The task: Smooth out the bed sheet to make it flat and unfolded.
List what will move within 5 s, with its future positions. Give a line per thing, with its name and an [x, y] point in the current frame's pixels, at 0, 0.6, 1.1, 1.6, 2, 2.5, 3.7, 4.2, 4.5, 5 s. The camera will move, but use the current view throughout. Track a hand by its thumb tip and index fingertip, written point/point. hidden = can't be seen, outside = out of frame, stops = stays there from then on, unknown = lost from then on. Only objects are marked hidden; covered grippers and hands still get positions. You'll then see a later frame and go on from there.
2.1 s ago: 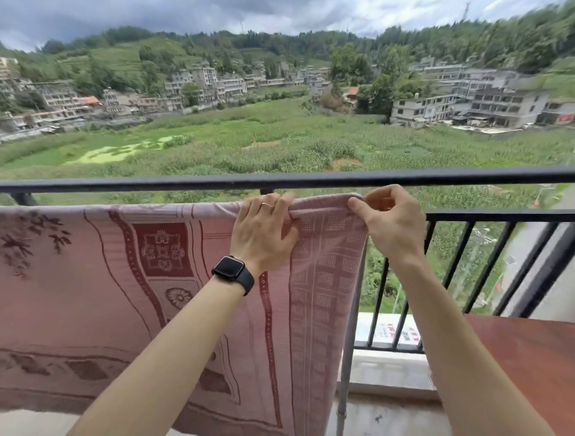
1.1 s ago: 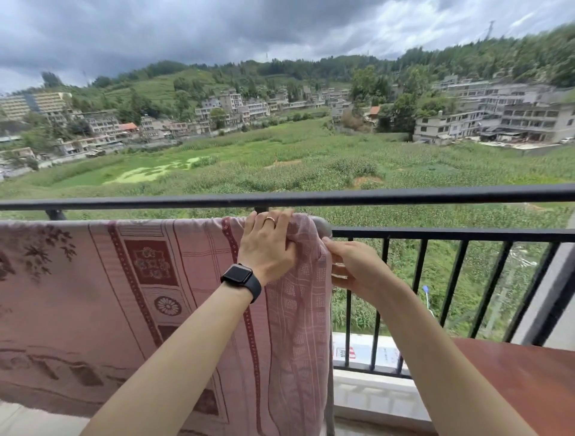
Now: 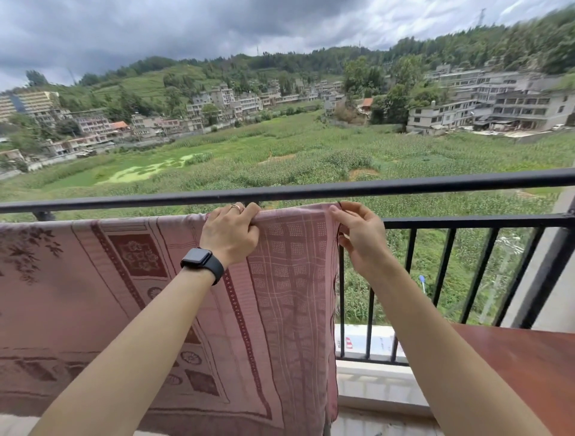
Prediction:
pink patterned bed sheet: [171, 319] [168, 314] [162, 321] [163, 329] [134, 316] [182, 281] [182, 281] [182, 281] [182, 281] outside
left hand: [252, 226]/[255, 214] [267, 222]/[258, 210] [269, 217]/[262, 210] [263, 230]/[254, 211] [217, 236]/[214, 208] outside outside outside outside outside
right hand: [330, 209]/[334, 207] [339, 237]/[339, 238] [325, 223]/[326, 224] [302, 223]/[327, 193] [259, 241]/[263, 208] [23, 299]/[17, 286] outside outside outside outside

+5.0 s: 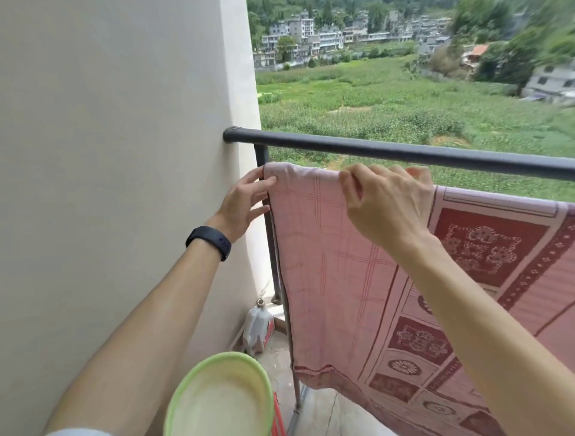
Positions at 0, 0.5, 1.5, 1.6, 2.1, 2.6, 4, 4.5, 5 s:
pink patterned bed sheet: [422, 297] [372, 307] [396, 317] [406, 320] [424, 335] [478, 357] outside outside outside
left hand: [279, 180]/[285, 173] [250, 173]/[248, 166] [265, 161]/[263, 165] [272, 157]/[273, 161] [258, 152]/[259, 158] [349, 156]/[346, 139] outside outside unknown
right hand: [348, 169]/[352, 178] [322, 180]/[323, 176] [435, 175]/[453, 212] [477, 171]/[482, 216] [472, 180]/[490, 201] outside outside unknown

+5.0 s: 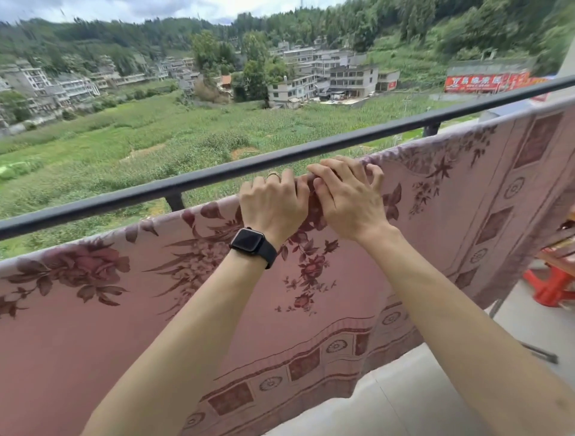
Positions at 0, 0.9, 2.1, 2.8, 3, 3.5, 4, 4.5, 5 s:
pink patterned bed sheet: [287, 288] [392, 243] [493, 188] outside outside outside outside outside outside
left hand: [296, 179]/[281, 194] [369, 157]/[352, 161] [500, 118]/[476, 133] outside outside outside outside outside outside
right hand: [320, 179]/[311, 169] [443, 146]/[434, 134] [565, 102]/[554, 99] outside outside outside outside outside outside

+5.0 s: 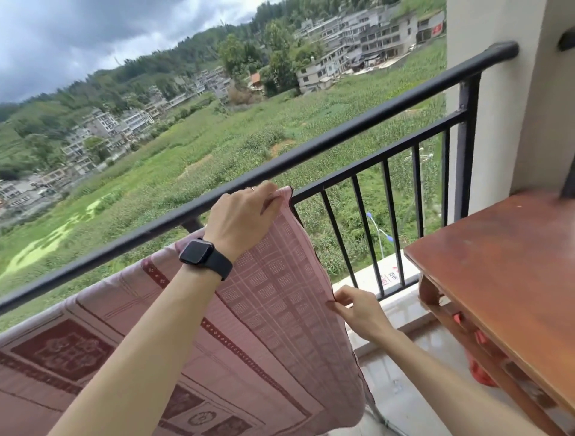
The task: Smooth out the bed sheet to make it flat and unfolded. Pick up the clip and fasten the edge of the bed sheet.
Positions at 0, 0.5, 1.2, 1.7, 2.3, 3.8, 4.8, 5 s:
pink patterned bed sheet: [202, 337] [267, 296] [305, 329] [315, 334] [291, 264] stops
pale grey plastic clip: outside outside outside outside outside outside [523, 287] [481, 273]
pale grey plastic clip: outside outside outside outside outside outside [499, 269] [450, 266]
left hand: [283, 195]/[274, 192] [336, 315]/[335, 301] [352, 348]/[349, 351] [356, 349]/[354, 355] [392, 370]/[390, 367] outside [508, 276]/[516, 263] [466, 264]/[470, 261]
right hand: [326, 304]/[333, 305] [371, 367]/[375, 357] [355, 385]/[357, 381] [375, 386]/[371, 378] [438, 413]/[433, 406] outside [527, 286]/[518, 276] [483, 276]/[476, 262]

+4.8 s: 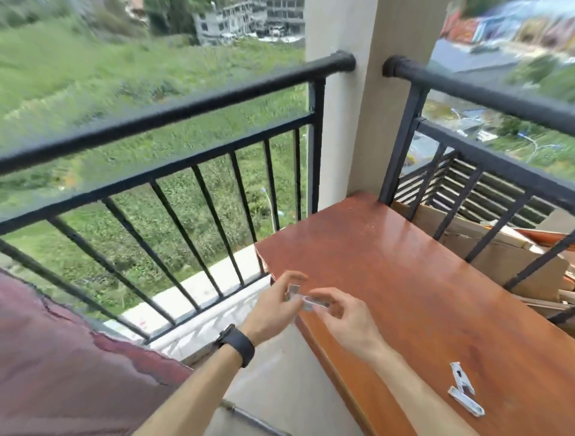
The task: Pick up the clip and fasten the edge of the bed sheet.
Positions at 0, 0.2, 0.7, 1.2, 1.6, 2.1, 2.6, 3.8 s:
pink patterned bed sheet: [67, 373] [67, 373] [67, 373] [67, 373] outside outside outside outside
pale grey plastic clip: [315, 304] [280, 294] [194, 306] [88, 286] [55, 250] [27, 228] [0, 239] outside
pale grey plastic clip: [293, 291] [240, 295] [130, 329] outside outside outside outside [204, 343]
left hand: [301, 296]/[309, 283] [261, 289]/[266, 285] [167, 316]/[166, 308] outside outside outside outside [191, 363]/[179, 343]
right hand: [312, 308]/[307, 298] [273, 303]/[270, 287] [186, 323]/[184, 302] [82, 293]/[76, 275] [35, 258]/[37, 238] [13, 228]/[14, 215] outside [216, 345]/[217, 347]

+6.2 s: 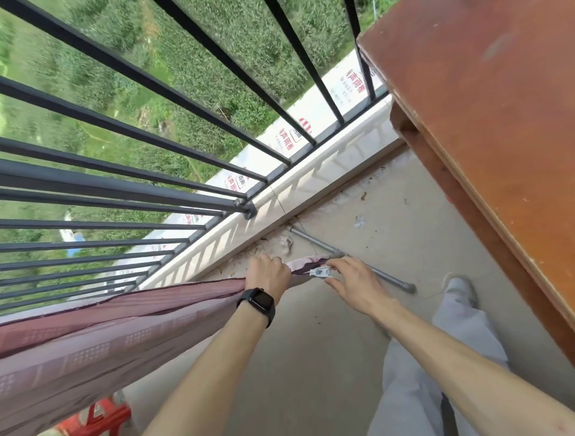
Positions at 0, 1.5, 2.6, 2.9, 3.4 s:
pink patterned bed sheet: [117, 337] [126, 327] [123, 363] hidden hidden
pale grey plastic clip: [324, 272] [302, 263] [299, 295] [299, 295] hidden
left hand: [302, 277]/[277, 279] [279, 264]/[281, 267] outside unknown
right hand: [326, 279]/[328, 262] [310, 266]/[305, 252] unknown

